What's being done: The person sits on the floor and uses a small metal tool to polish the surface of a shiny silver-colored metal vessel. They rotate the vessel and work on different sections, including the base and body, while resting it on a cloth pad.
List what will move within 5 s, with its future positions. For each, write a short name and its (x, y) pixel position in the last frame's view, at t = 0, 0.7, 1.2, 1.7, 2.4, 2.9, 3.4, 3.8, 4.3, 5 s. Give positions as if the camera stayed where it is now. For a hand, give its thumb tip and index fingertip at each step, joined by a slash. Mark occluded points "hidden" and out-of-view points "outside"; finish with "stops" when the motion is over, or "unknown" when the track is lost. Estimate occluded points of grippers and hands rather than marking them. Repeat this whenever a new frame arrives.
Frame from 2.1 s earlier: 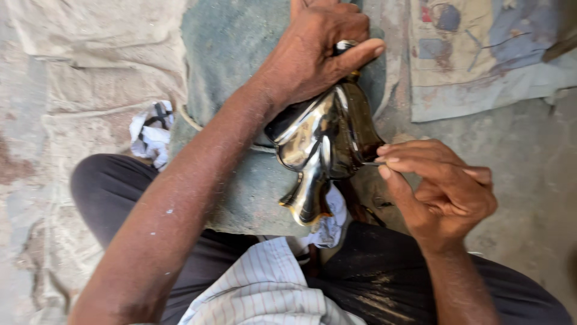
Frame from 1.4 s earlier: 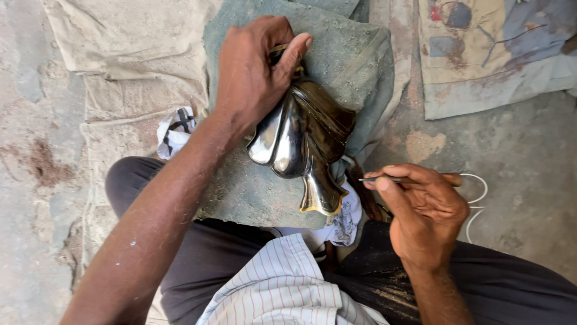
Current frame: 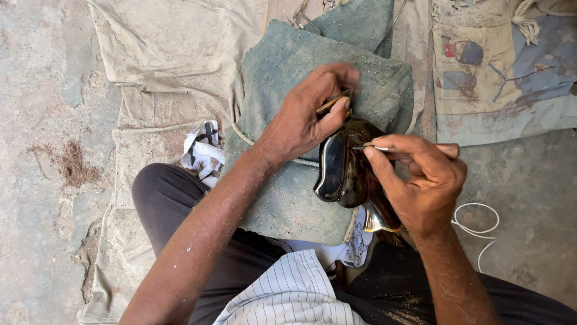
shiny metal vase: (350, 162) (355, 167) (351, 164) (353, 152) (329, 146) (333, 144) stops
wooden-handled metal tool: (406, 150) (442, 176) (442, 127) (468, 141) (429, 175) (415, 161) (415, 160) (414, 161) (415, 162) (409, 179)
left hand: (347, 103)/(334, 104) (334, 107)/(328, 113) (307, 212)/(275, 193) (359, 207)/(319, 187) (334, 56)/(309, 73) stops
right hand: (370, 149)/(380, 138) (424, 166)/(433, 161) (435, 112)/(443, 111) (463, 136)/(476, 132) (396, 171)/(411, 161) (390, 146)/(397, 146) (390, 144)/(399, 140) (390, 144)/(399, 140) (384, 147)/(391, 148) (374, 167)/(383, 167)

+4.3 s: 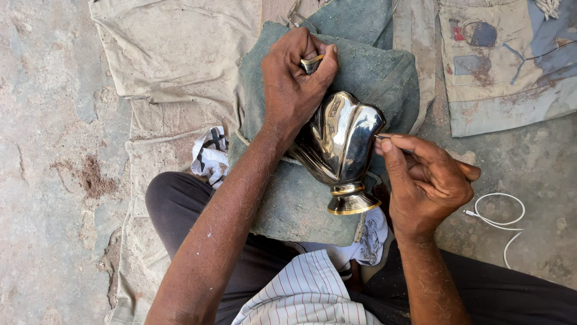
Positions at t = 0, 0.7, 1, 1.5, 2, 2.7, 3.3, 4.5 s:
wooden-handled metal tool: (424, 153) (419, 172) (414, 182) (409, 189) (427, 150) (428, 147) (430, 158) (407, 202)
left hand: (335, 49)/(308, 68) (334, 47)/(309, 67) (334, 46)/(309, 66) (334, 47)/(306, 67) (335, 48)/(314, 63) (338, 45)/(319, 62) (341, 45)/(325, 58) (334, 52)/(315, 56)
right hand: (391, 140)/(397, 141) (381, 161)/(390, 161) (382, 170)/(390, 172) (376, 179)/(383, 180) (395, 138)/(408, 130) (398, 128)/(405, 126) (390, 147)/(401, 148) (383, 195)/(391, 185)

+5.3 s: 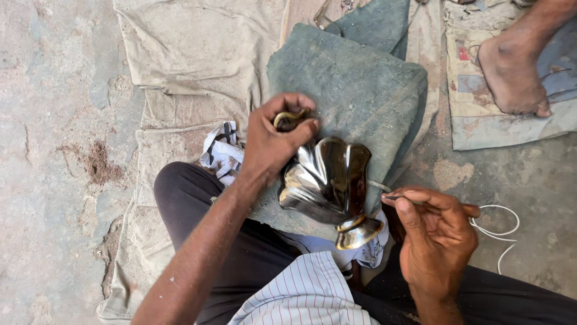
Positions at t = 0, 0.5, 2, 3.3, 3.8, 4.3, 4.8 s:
wooden-handled metal tool: (428, 204) (412, 170) (409, 164) (409, 177) (408, 182) (408, 191) (408, 195)
right hand: (402, 201)/(408, 194) (376, 167)/(390, 156) (373, 159)/(380, 150) (375, 169)/(384, 165) (375, 175)/(383, 171) (374, 183)/(383, 181) (375, 189)/(383, 185)

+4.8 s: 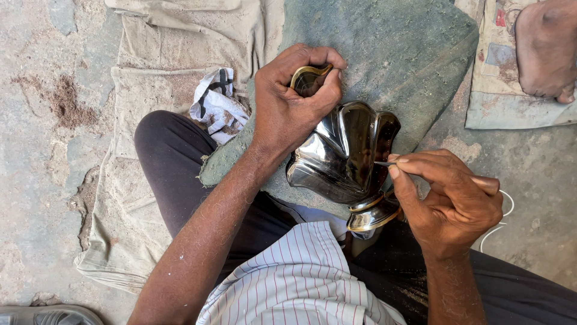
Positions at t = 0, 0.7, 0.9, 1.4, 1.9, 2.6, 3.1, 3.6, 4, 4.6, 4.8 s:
wooden-handled metal tool: (435, 174) (431, 188) (430, 191) (428, 200) (428, 204) (447, 145) (449, 141) (446, 157) (444, 155) (439, 171) (438, 176)
right hand: (396, 163)/(408, 160) (392, 179)/(403, 175) (390, 181)/(401, 181) (388, 189)/(399, 189) (394, 191)/(402, 191) (408, 131)/(423, 127) (409, 128)/(423, 125) (409, 142)/(420, 142) (406, 143)/(419, 141) (402, 159)/(412, 160) (400, 166)/(412, 162)

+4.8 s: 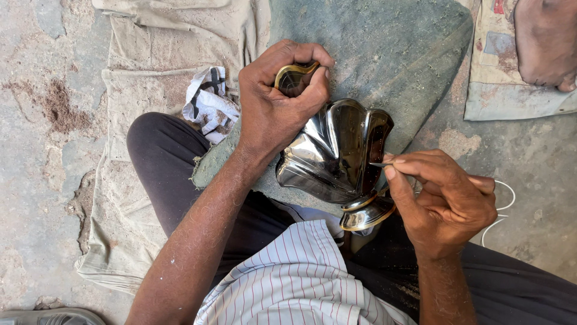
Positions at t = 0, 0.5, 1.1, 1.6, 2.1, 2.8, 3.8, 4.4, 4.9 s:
shiny metal vase: (333, 150) (332, 148) (333, 150) (339, 158) (384, 128) (322, 148) (297, 152) (289, 152) (287, 151)
wooden-handled metal tool: (431, 174) (427, 189) (422, 201) (429, 196) (455, 191) (285, 221) (400, 159) (386, 149) (385, 148)
left hand: (322, 74)/(327, 61) (323, 72)/(325, 59) (324, 73)/(327, 62) (335, 90)/(332, 77) (381, 36)/(384, 21) (271, 10)/(293, 47) (287, 72)/(283, 69) (272, 70)/(274, 67) (270, 69)/(271, 66)
right hand: (392, 164)/(404, 160) (387, 179)/(397, 182) (383, 191)/(393, 192) (410, 199)/(417, 195) (440, 188)/(451, 187) (280, 231)/(281, 226) (369, 158)/(380, 149) (355, 140)/(364, 134) (353, 138)/(362, 130)

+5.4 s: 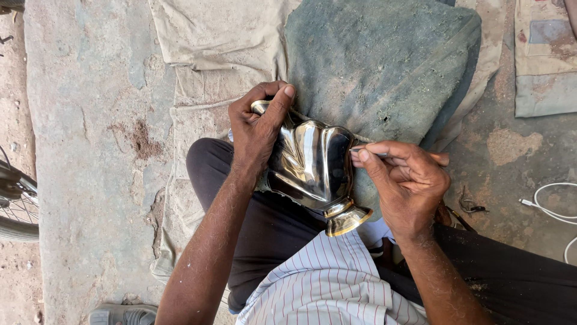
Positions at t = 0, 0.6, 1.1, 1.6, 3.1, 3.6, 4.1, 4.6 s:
wooden-handled metal tool: (399, 155) (394, 157) (395, 162) (397, 181) (402, 155) (404, 153) (404, 175) (401, 199)
right hand: (367, 153)/(372, 147) (364, 157)/(367, 148) (364, 166)/(367, 155) (362, 178)/(371, 172) (370, 146)/(376, 137) (370, 148)/(376, 140) (371, 175)/(377, 170) (366, 192)/(375, 191)

